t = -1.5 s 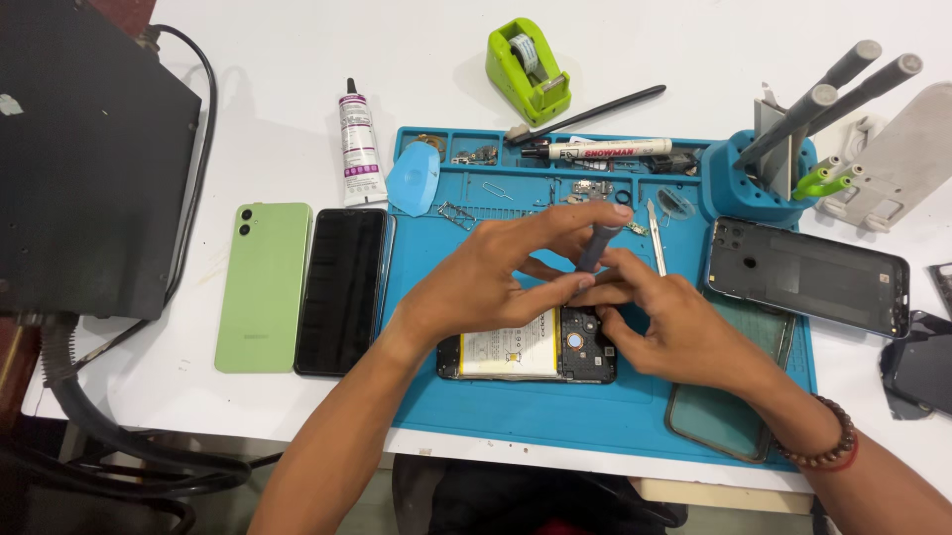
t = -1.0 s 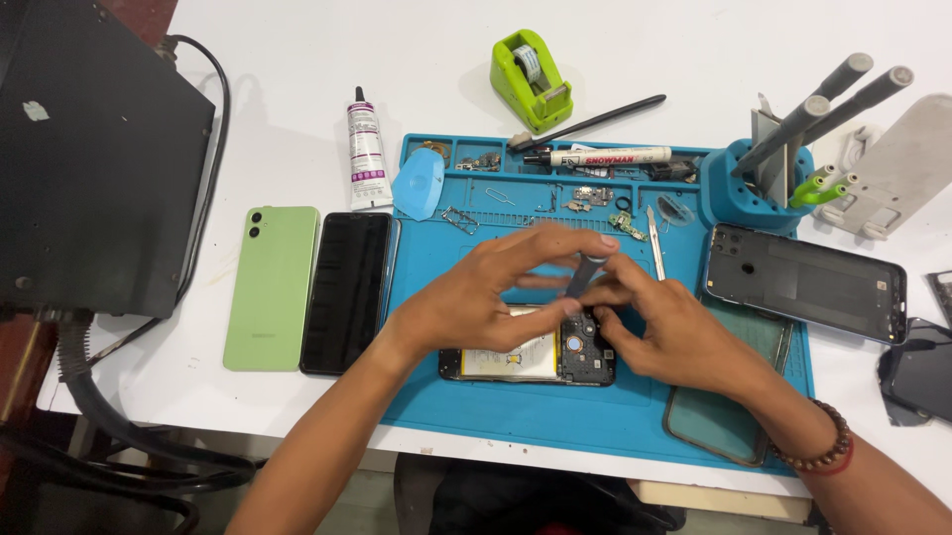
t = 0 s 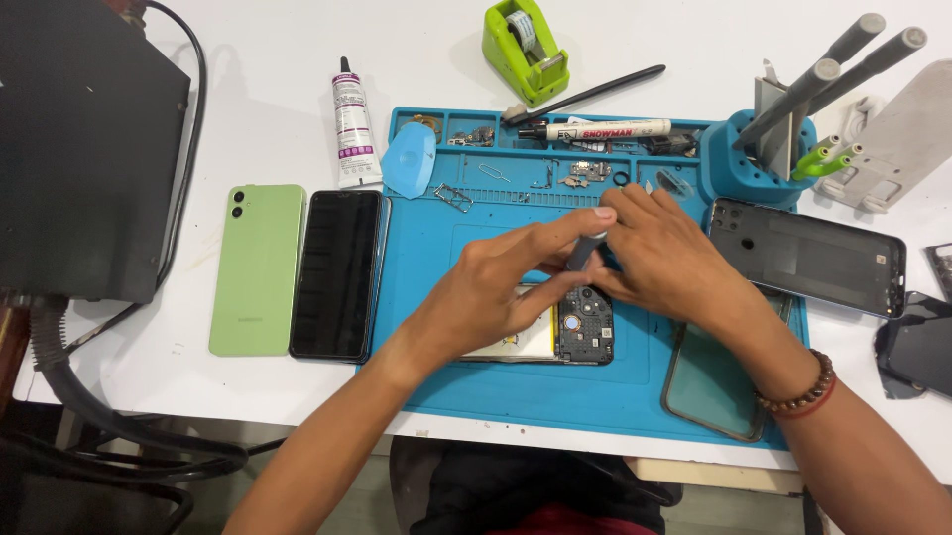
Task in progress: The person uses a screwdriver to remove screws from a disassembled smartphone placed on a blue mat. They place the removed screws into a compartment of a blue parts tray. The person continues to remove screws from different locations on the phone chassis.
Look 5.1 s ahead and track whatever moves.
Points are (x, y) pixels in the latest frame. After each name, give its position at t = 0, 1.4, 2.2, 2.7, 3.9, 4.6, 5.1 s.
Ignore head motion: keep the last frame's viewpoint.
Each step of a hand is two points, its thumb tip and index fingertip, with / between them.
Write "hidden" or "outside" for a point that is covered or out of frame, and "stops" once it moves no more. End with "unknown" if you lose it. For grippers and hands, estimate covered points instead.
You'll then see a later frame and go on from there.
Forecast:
grey-blue precision screwdriver: (586, 248) (581, 248) (584, 248) (549, 221) (600, 237) (611, 246) (620, 257)
left hand: (584, 292)/(599, 210) (577, 291)/(603, 206) (580, 293)/(599, 198) (579, 262)/(521, 176) (603, 277)/(605, 196) (601, 285)/(623, 203) (606, 294)/(640, 225)
right hand: (589, 267)/(608, 240) (611, 304)/(584, 282) (625, 282)/(617, 255) (616, 281)/(617, 251) (629, 284)/(619, 249) (637, 291)/(630, 254) (649, 256)/(649, 235)

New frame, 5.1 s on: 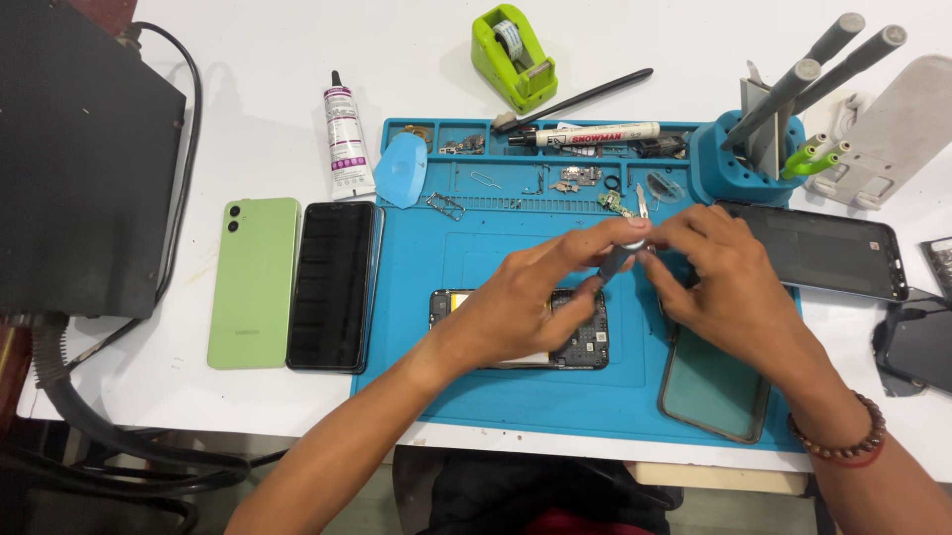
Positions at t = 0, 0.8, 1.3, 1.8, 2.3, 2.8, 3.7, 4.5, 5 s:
grey-blue precision screwdriver: (614, 262) (584, 229) (541, 210) (548, 215) (567, 226) (603, 267) (611, 282) stops
left hand: (602, 299)/(633, 229) (598, 271)/(579, 178) (564, 247)/(499, 148) (572, 253)/(511, 155) (584, 267)/(543, 170) (594, 312)/(607, 229) (611, 337)/(629, 251) (604, 321)/(632, 252) (596, 325)/(628, 250)
right hand: (645, 259)/(644, 238) (632, 274)/(644, 260) (615, 290)/(610, 265) (619, 284)/(617, 252) (613, 293)/(618, 256) (635, 323)/(616, 271) (647, 267)/(647, 243) (637, 295)/(640, 266) (634, 299)/(622, 262)

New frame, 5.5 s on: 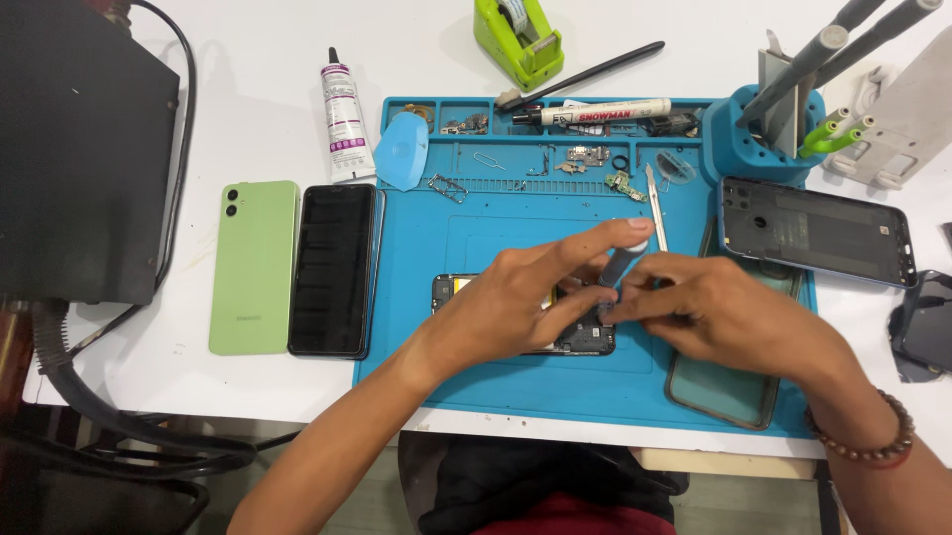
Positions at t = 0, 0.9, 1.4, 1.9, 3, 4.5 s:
grey-blue precision screwdriver: (619, 265) (614, 271) (582, 230) (567, 217) (587, 259) (581, 281)
left hand: (619, 305)/(644, 215) (609, 324)/(633, 234) (593, 281)/(571, 174) (589, 261)/(537, 155) (577, 310)/(589, 226) (580, 317)/(605, 242)
right hand: (648, 335)/(603, 315) (646, 299)/(636, 266) (634, 289)/(628, 257) (629, 286)/(633, 254) (600, 317)/(600, 283) (603, 360)/(583, 339)

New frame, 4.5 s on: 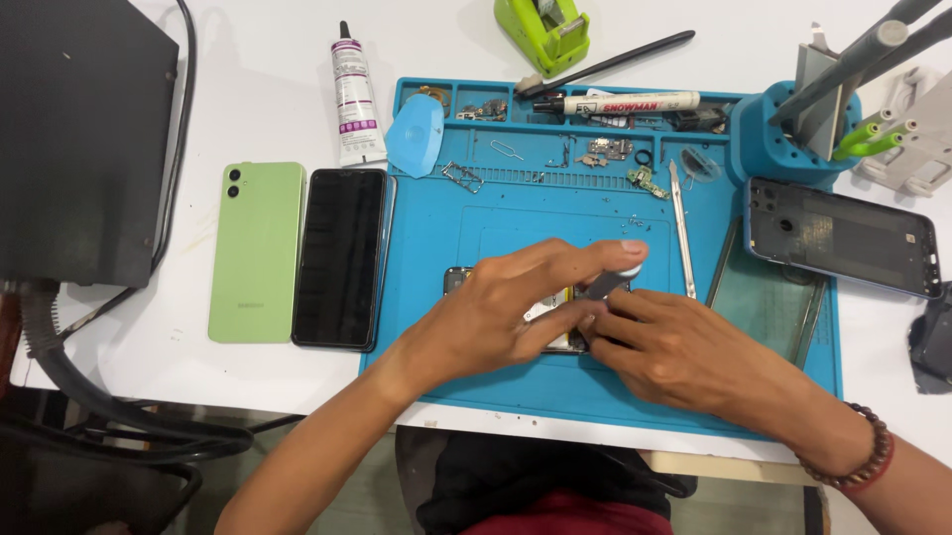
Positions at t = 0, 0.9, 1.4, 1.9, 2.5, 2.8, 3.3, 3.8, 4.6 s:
grey-blue precision screwdriver: (607, 284) (605, 296) (601, 296) (544, 223) (549, 217) (549, 218) (558, 229) (595, 291) (598, 325)
left hand: (603, 321)/(637, 245) (596, 328)/(635, 259) (583, 327)/(628, 256) (570, 270)/(522, 163) (579, 264)/(512, 154) (578, 265)/(515, 160) (578, 274)/(522, 181) (591, 341)/(609, 242) (572, 351)/(620, 302)
right hand: (619, 362)/(599, 340) (619, 357)/(600, 335) (643, 232)/(644, 209) (652, 250)/(654, 236) (623, 294)/(622, 242) (625, 293)/(629, 248) (621, 294)/(632, 257) (612, 345)/(605, 303) (627, 320)/(615, 262)

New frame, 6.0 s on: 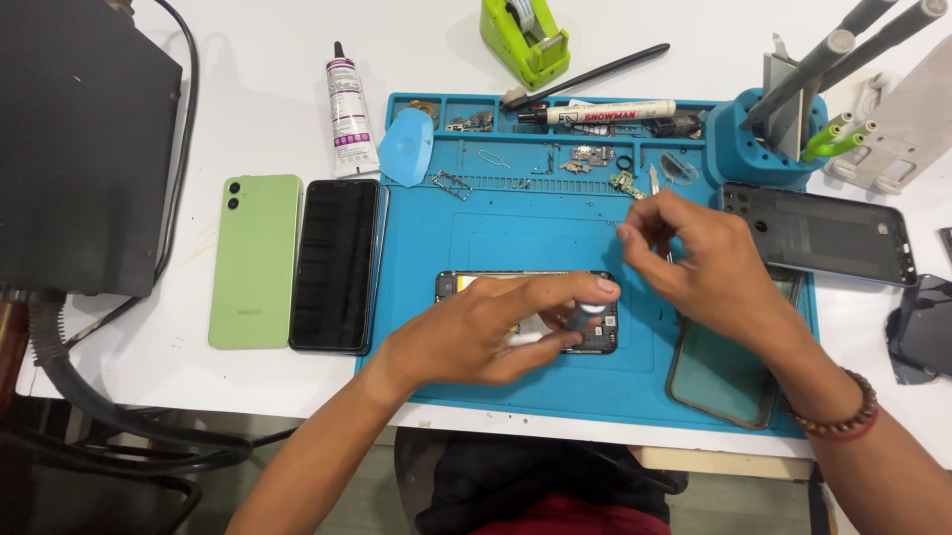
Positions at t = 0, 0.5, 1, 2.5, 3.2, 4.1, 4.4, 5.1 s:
grey-blue precision screwdriver: (585, 314) (517, 217) (533, 230) (585, 314) (571, 307) (568, 303) (552, 271) (540, 192)
opened smartphone with exposed battery: (527, 312) (527, 312) (527, 312) (527, 308) (513, 288) stops
left hand: (573, 350)/(605, 286) (547, 260)/(481, 161) (561, 274)/(505, 177) (563, 353)/(594, 291) (563, 360)/(594, 280) (559, 341)/(590, 273) (555, 319)/(562, 223) (542, 186)/(499, 139)
right hand: (622, 242)/(635, 230) (605, 302)/(598, 264) (601, 297)/(594, 253) (590, 361)/(590, 258) (666, 221)/(673, 194) (617, 235)/(629, 221) (628, 243)/(629, 223) (618, 267)/(616, 245)

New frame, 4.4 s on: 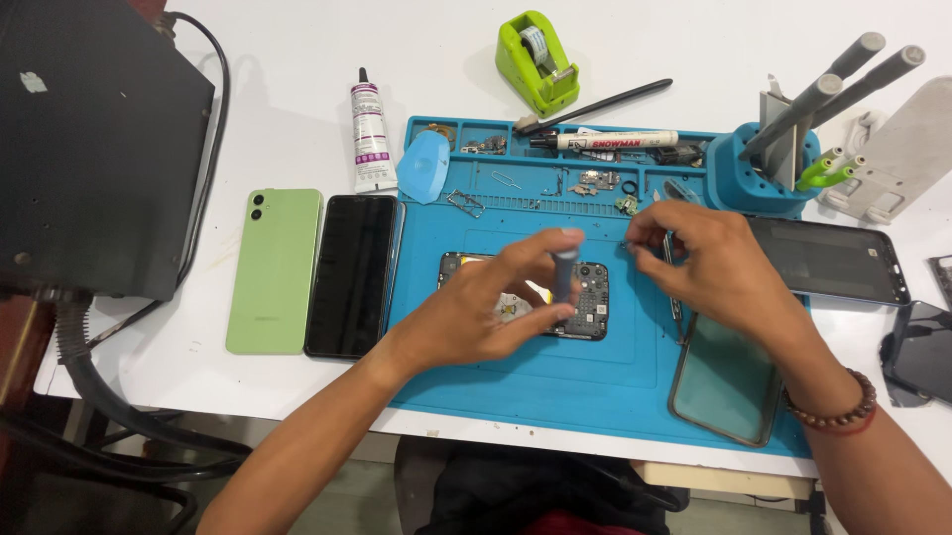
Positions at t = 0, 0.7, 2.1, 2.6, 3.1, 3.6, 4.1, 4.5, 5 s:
grey-blue precision screwdriver: (564, 276) (551, 206) (545, 218) (601, 249) (609, 264) (621, 283) (614, 271) (617, 285) (619, 282)
left hand: (564, 323)/(575, 231) (555, 198)/(513, 157) (576, 257)/(510, 168) (602, 288)/(609, 209) (604, 308)/(625, 225) (587, 316)/(629, 264) (615, 311)/(637, 237) (617, 336)/(643, 254) (618, 338)/(639, 258)
right hand: (633, 256)/(634, 238) (624, 278)/(622, 257) (613, 287)/(613, 262) (637, 299)/(613, 244) (642, 313)/(610, 240) (626, 315)/(611, 224) (621, 308)/(618, 219) (640, 260)/(635, 237) (639, 260)/(651, 242)

